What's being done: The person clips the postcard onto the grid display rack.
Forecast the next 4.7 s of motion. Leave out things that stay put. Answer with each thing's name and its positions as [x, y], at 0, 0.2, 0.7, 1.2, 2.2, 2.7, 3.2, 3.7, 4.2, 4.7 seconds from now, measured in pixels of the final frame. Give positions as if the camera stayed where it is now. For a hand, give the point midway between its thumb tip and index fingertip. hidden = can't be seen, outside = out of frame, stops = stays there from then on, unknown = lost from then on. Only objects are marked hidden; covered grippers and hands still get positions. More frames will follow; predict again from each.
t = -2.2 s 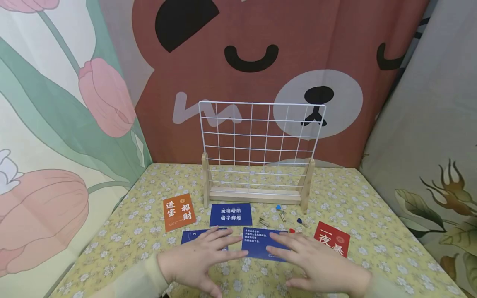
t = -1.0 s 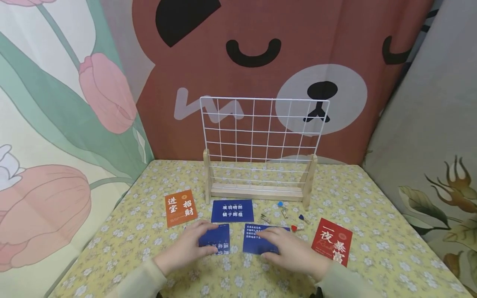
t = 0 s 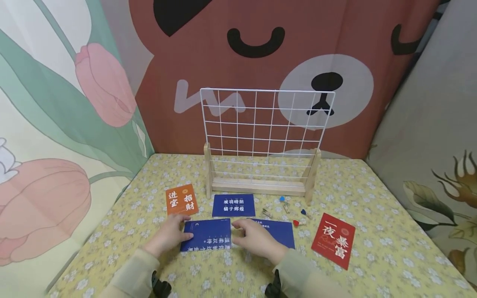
blue postcard with vertical text and crescent moon: [206, 235] [206, 235] [207, 236] [208, 239] [203, 240] [204, 226] [211, 214] [213, 212] [216, 212] [218, 206]
wooden clip with green heart: [267, 213] [267, 213] [267, 213] [267, 213] [267, 213] [266, 209] [265, 204] [264, 200] [264, 203] [263, 208]
left hand: [194, 227] [197, 225] [209, 231] [211, 231] [203, 227] [199, 216] [204, 207] [206, 206] stops
right hand: [232, 232] [229, 233] [228, 234] [228, 233] [267, 211] [265, 214] [264, 213] [263, 202] stops

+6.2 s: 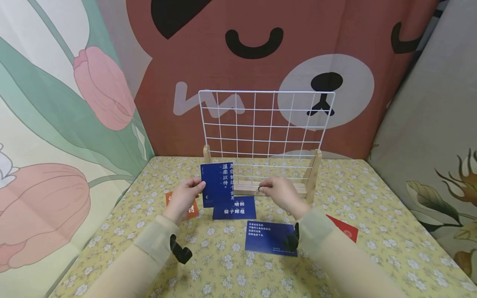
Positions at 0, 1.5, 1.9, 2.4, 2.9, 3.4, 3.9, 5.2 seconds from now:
blue postcard with vertical text and crescent moon: [218, 185] [217, 137] [218, 134] [218, 130] stops
wooden clip with green heart: [259, 190] [241, 127] [236, 118] [232, 111] [228, 106] [224, 103] stops
left hand: [207, 182] [206, 134] [207, 131] [206, 128] stops
right hand: [261, 188] [245, 124] [241, 114] [235, 106] [231, 101] [228, 99] [226, 99] [224, 101]

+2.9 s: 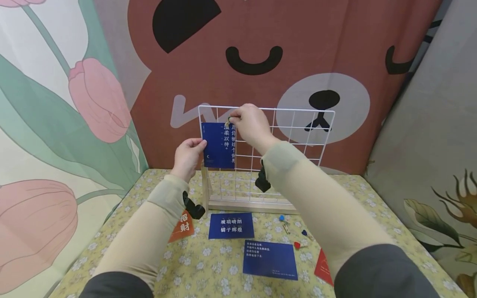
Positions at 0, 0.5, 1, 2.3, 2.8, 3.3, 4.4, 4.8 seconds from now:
left hand: [207, 140] [206, 139] [207, 139] [206, 139] [202, 142] [204, 149] [223, 188] [239, 203]
right hand: [232, 117] [229, 115] [226, 115] [224, 117] [226, 120] [237, 134] [257, 174] [270, 191]

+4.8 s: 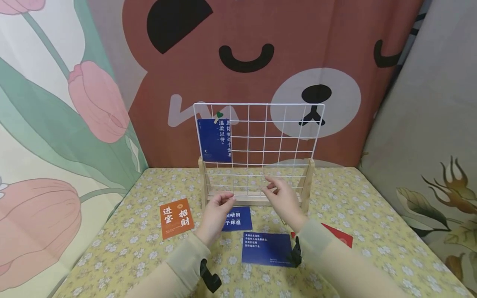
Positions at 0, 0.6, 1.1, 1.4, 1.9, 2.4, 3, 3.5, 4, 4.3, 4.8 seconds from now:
red postcard with white characters: [338, 236] [338, 236] [338, 236] [338, 236] [338, 236] [347, 252] [342, 258] [335, 257] stops
left hand: [236, 196] [264, 212] [292, 227] [307, 235] [322, 247] [319, 248] [319, 249] [306, 234] [291, 221] [297, 235] [296, 238]
right hand: [266, 183] [295, 201] [322, 215] [337, 224] [349, 234] [344, 241] [337, 242] [340, 237] [336, 238] stops

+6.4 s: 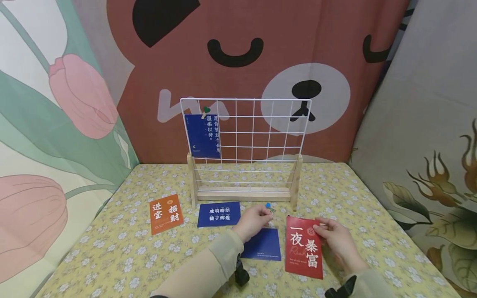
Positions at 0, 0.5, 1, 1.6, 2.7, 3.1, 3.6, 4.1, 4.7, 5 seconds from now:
red postcard with white characters: [304, 247] [304, 248] [304, 248] [303, 246] [277, 212] [267, 197] [258, 176] [249, 155] [239, 141] [238, 140]
wooden clip with red heart: [269, 215] [266, 215] [262, 210] [259, 208] [236, 182] [231, 167] [225, 147] [223, 139] [223, 120] [228, 115]
left hand: [274, 218] [272, 216] [266, 209] [262, 208] [239, 182] [232, 166] [226, 145] [222, 137] [224, 117] [229, 113]
right hand: [318, 223] [318, 224] [318, 225] [317, 223] [292, 187] [282, 174] [274, 153] [265, 135] [254, 123] [252, 122]

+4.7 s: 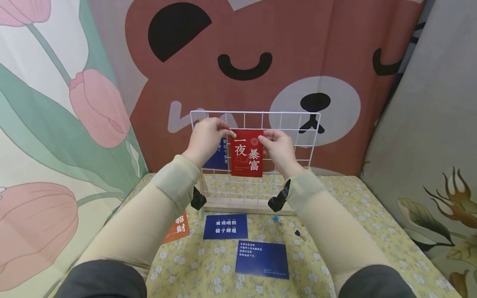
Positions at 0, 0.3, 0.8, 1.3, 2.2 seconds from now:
wooden clip with red heart: [231, 132] [236, 128] [238, 126] [239, 125] hidden
left hand: [232, 130] [238, 125] [240, 124] [241, 123] unknown

